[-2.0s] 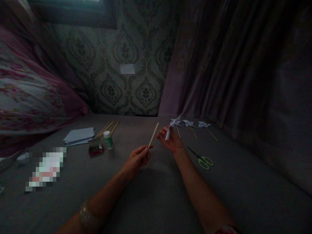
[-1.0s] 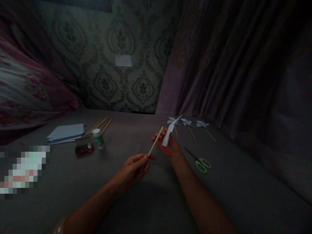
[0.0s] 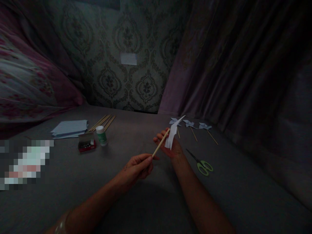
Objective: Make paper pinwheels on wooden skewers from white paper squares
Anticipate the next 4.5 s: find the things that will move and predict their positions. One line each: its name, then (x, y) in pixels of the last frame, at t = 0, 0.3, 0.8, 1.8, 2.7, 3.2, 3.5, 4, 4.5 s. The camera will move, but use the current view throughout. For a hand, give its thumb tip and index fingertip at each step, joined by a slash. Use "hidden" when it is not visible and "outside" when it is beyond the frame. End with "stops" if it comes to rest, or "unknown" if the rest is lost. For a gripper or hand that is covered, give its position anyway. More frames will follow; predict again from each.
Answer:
white paper pinwheel: (174, 129) (173, 129) (173, 129) (159, 127) (179, 136) (180, 138) (178, 136) (154, 126) (156, 149)
wooden skewer: (157, 150) (157, 150) (157, 149) (151, 148) (161, 152) (160, 152) (160, 151) (146, 149) (144, 161)
left hand: (153, 157)/(159, 159) (154, 157)/(159, 159) (154, 158)/(159, 158) (151, 155)/(155, 156) (156, 161)/(160, 162) (155, 162)/(158, 169) (155, 162)/(158, 169) (149, 151)/(151, 151) (146, 165)/(145, 170)
right hand: (168, 132)/(168, 132) (167, 131)/(167, 132) (168, 133)/(168, 133) (159, 128)/(160, 127) (172, 130)/(170, 137) (172, 131)/(172, 138) (173, 132)/(172, 137) (170, 121)/(163, 126) (166, 138)/(169, 144)

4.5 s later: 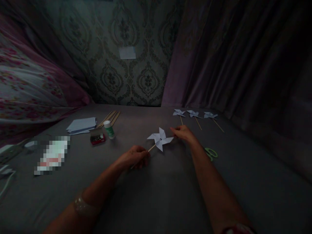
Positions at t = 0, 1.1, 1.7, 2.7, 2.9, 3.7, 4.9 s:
wooden skewer: (149, 150) (133, 155) (133, 156) (133, 156) (133, 156) hidden hidden
left hand: (151, 153)/(150, 158) (155, 144)/(152, 142) (155, 146)/(153, 144) (156, 146)/(155, 147) (157, 145)/(155, 147) (151, 137)/(154, 134) (150, 140)/(156, 137)
right hand: (169, 128)/(172, 134) (168, 143)/(164, 139) (167, 143)/(165, 141) (165, 144)/(162, 142) (165, 145)/(163, 142) (160, 148)/(163, 141) (162, 148)/(162, 142)

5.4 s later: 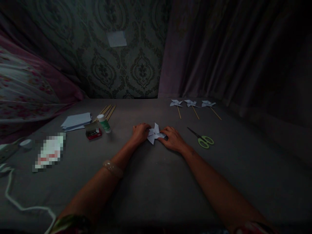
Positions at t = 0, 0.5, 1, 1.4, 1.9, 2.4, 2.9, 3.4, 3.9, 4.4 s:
wooden skewer: hidden hidden hidden hidden hidden hidden hidden hidden (142, 140) (137, 145)
left hand: (148, 130)/(152, 128) (149, 129)/(151, 129) (149, 129)/(152, 129) (149, 131)/(152, 129) (150, 130)/(152, 130) (151, 130)/(153, 130) (151, 130)/(153, 130) (148, 131)/(152, 129) (144, 135)/(145, 133) (130, 147)/(130, 149)
right hand: (158, 139)/(159, 133) (158, 138)/(159, 133) (157, 138)/(159, 134) (158, 137)/(159, 134) (157, 138)/(159, 134) (157, 138)/(159, 134) (157, 138)/(159, 134) (157, 137)/(159, 134) (158, 134)/(160, 132) (167, 126)/(166, 128)

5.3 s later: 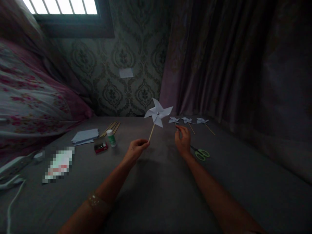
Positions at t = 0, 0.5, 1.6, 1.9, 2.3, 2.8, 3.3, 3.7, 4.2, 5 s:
white paper pinwheel: (158, 113) (153, 115) (152, 115) (156, 118) (158, 118) (163, 120) (163, 122) (163, 121) (161, 120) (161, 120)
right hand: (178, 131)/(175, 127) (172, 120)/(166, 108) (163, 129)/(156, 131) (171, 128)/(166, 124) (174, 127)/(167, 126) (177, 126)/(171, 125) (178, 124)/(173, 124) (178, 125)/(173, 123) (178, 127)/(174, 128) (174, 134)/(167, 131)

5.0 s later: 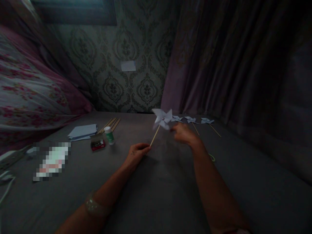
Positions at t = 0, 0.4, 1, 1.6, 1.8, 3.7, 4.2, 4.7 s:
white paper pinwheel: (163, 119) (162, 119) (155, 115) (139, 111) (137, 114) (163, 117) stops
wooden skewer: (155, 136) (154, 137) (150, 135) (143, 129) (142, 130) (164, 122) stops
left hand: (152, 148)/(151, 147) (152, 148)/(152, 147) (149, 145)/(148, 144) (146, 138)/(144, 137) stops
right hand: (177, 135)/(169, 131) (181, 124)/(177, 118) (152, 156)/(150, 161) (144, 143)/(145, 143) (144, 143)/(145, 143) (166, 127)/(167, 126) unknown

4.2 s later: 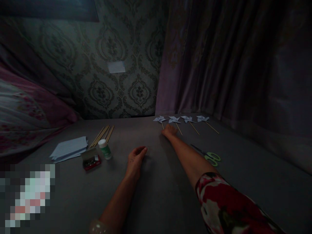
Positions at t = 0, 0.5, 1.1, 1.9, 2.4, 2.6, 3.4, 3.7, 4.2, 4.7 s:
left hand: (148, 147)/(146, 147) (148, 148)/(146, 147) (148, 148)/(146, 147) (149, 148)/(147, 148) (154, 157)/(156, 158) (154, 159)/(157, 158) (80, 141)/(84, 141) (69, 148)/(68, 144) (79, 148)/(75, 146) (87, 148)/(76, 147)

